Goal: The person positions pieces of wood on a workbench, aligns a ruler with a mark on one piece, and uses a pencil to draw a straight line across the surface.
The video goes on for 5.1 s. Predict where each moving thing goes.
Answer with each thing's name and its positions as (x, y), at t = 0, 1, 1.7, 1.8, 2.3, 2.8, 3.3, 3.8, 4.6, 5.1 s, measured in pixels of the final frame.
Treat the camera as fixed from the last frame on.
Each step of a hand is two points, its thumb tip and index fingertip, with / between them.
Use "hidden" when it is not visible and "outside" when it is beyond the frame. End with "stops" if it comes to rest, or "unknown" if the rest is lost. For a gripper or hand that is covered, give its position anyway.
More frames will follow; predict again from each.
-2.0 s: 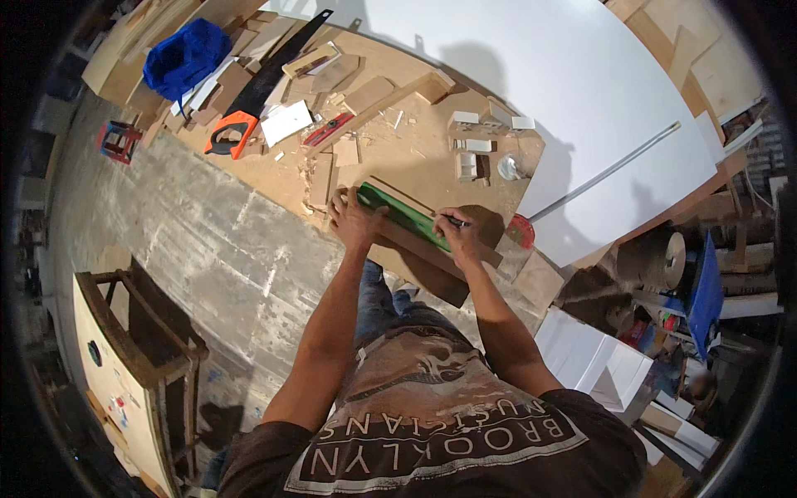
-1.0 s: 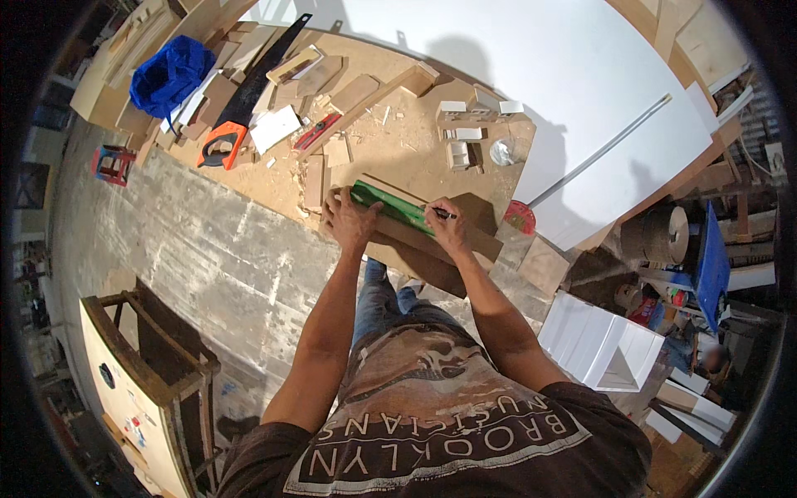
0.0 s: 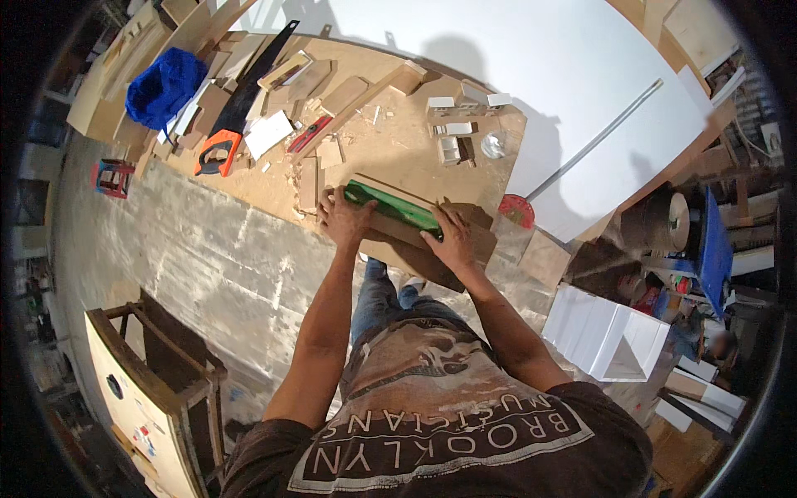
green ruler: (394, 208) (385, 239) stops
dark pencil: (442, 210) (385, 273) (388, 270) (389, 271) (389, 272) (390, 272) (390, 271) (405, 259) (418, 222) (417, 218)
left hand: (373, 206)/(344, 188) (398, 207)/(407, 187) stops
right hand: (428, 229)/(435, 209) (359, 272)/(386, 266) (361, 272)/(385, 268) (360, 272)/(385, 267) (360, 273)/(385, 269) (361, 273)/(385, 268) (362, 272)/(385, 267) (400, 248)/(410, 243) (412, 217)/(416, 209) (412, 218)/(420, 207)

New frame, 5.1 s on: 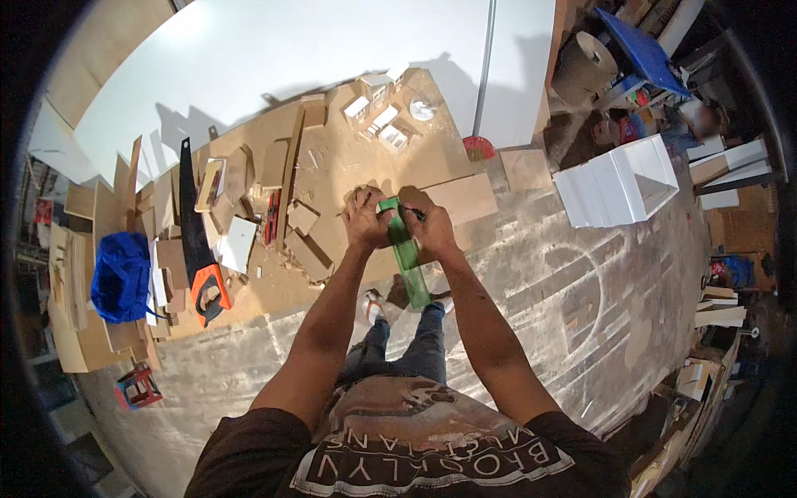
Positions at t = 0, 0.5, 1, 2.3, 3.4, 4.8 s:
dark pencil: (415, 212) (437, 251) (428, 254) (427, 263) (425, 262) (411, 209)
right hand: (411, 215)/(410, 202) (426, 252)/(430, 245) (420, 254)/(423, 245) (400, 284)/(427, 252) (402, 284)/(426, 253) (408, 204)/(405, 194)

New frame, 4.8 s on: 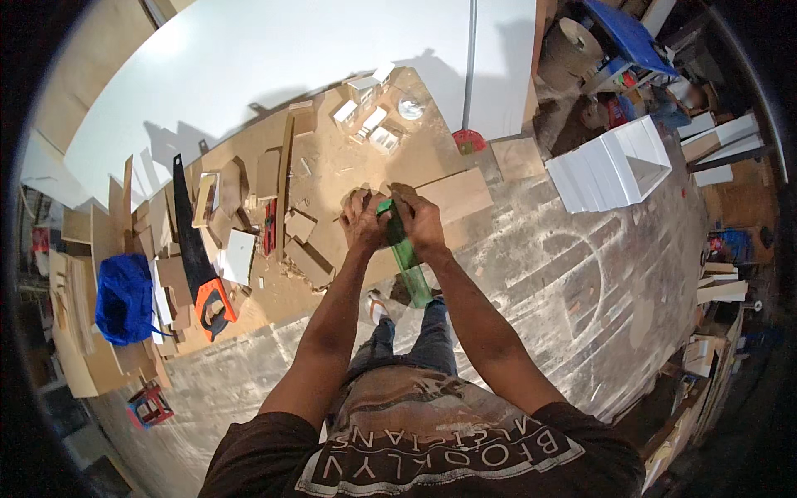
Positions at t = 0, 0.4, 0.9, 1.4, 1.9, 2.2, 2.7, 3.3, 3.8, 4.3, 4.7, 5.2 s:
green ruler: (403, 251) (405, 250) (410, 249) (406, 250) (406, 252) (405, 250) (405, 242) (526, 262) (524, 214) (490, 207) (375, 192) (291, 165)
dark pencil: (407, 208) (411, 217) (416, 228) (420, 238) (418, 237) (417, 236) (434, 255) (534, 291) (543, 231) (517, 219) (414, 190) (381, 172)
long flat wooden board: (443, 200) (443, 200) (443, 200) (443, 200) (443, 200) (443, 200) (443, 200) (443, 200) (423, 242) (431, 227) (409, 228) (374, 221)
left hand: (390, 216)/(383, 198) (390, 216)/(385, 198) (396, 214)/(391, 197) (389, 216)/(385, 199) (391, 215)/(385, 198) (390, 216)/(385, 200) (392, 214)/(389, 196) (290, 271)/(299, 283) (358, 260)/(337, 261) (385, 246)/(337, 236) (383, 249)/(338, 227) (369, 254)/(343, 215)
right hand: (404, 204)/(400, 193) (404, 210)/(397, 194) (429, 253)/(427, 252) (422, 251)/(416, 239) (398, 210)/(395, 189) (416, 253)/(413, 234) (404, 283)/(424, 256) (508, 298)/(530, 283) (523, 254)/(537, 230) (502, 251)/(510, 222) (415, 215)/(408, 184) (330, 171)/(319, 145)

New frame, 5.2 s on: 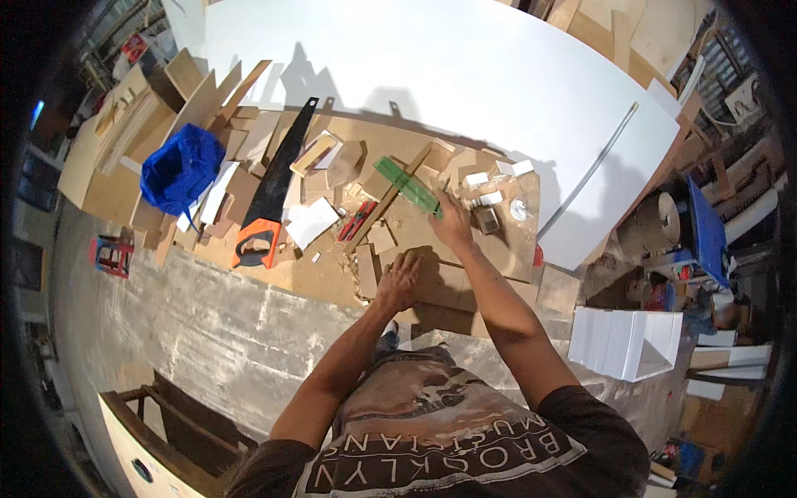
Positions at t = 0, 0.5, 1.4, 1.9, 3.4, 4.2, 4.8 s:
dark pencil: (472, 245) (458, 214) stops
long flat wooden board: (456, 283) (466, 294) (511, 309) (517, 310) (545, 317) (548, 293) (482, 279)
left hand: (416, 297)/(420, 254) (406, 291)/(415, 262) (440, 294)/(432, 264) (444, 285)/(441, 273) (480, 289)/(484, 301) (506, 351)/(507, 340) (502, 356)/(500, 338)
right hand: (434, 214)/(440, 188) (472, 223)/(471, 205) (561, 314)/(569, 300) (570, 324)/(573, 310) (567, 330)/(559, 322) (544, 319)/(546, 297) (499, 339)/(525, 294)

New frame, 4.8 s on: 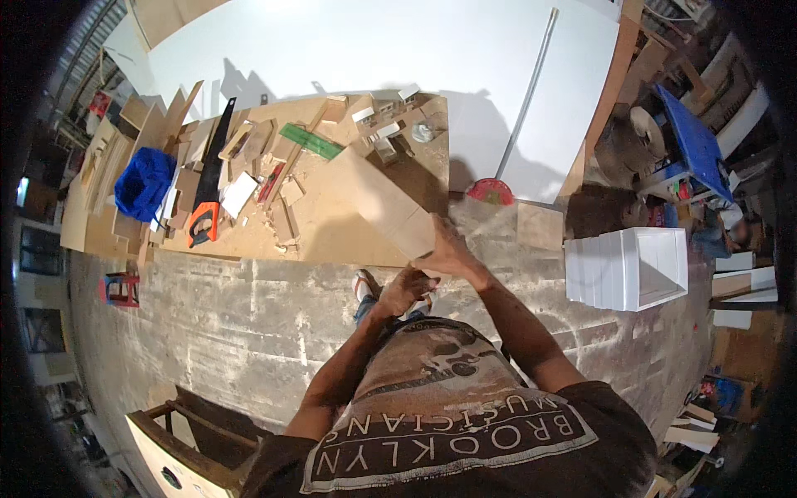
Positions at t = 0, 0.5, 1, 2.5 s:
long flat wooden board: (385, 205) (400, 235) (404, 231) (422, 233)
left hand: (429, 283)/(427, 265) (376, 285)/(375, 274) (347, 259)/(338, 247) (236, 214)/(236, 215)
right hand: (417, 264)/(437, 211) (449, 256)/(437, 208) (470, 237)/(483, 217) (472, 265)/(493, 258)

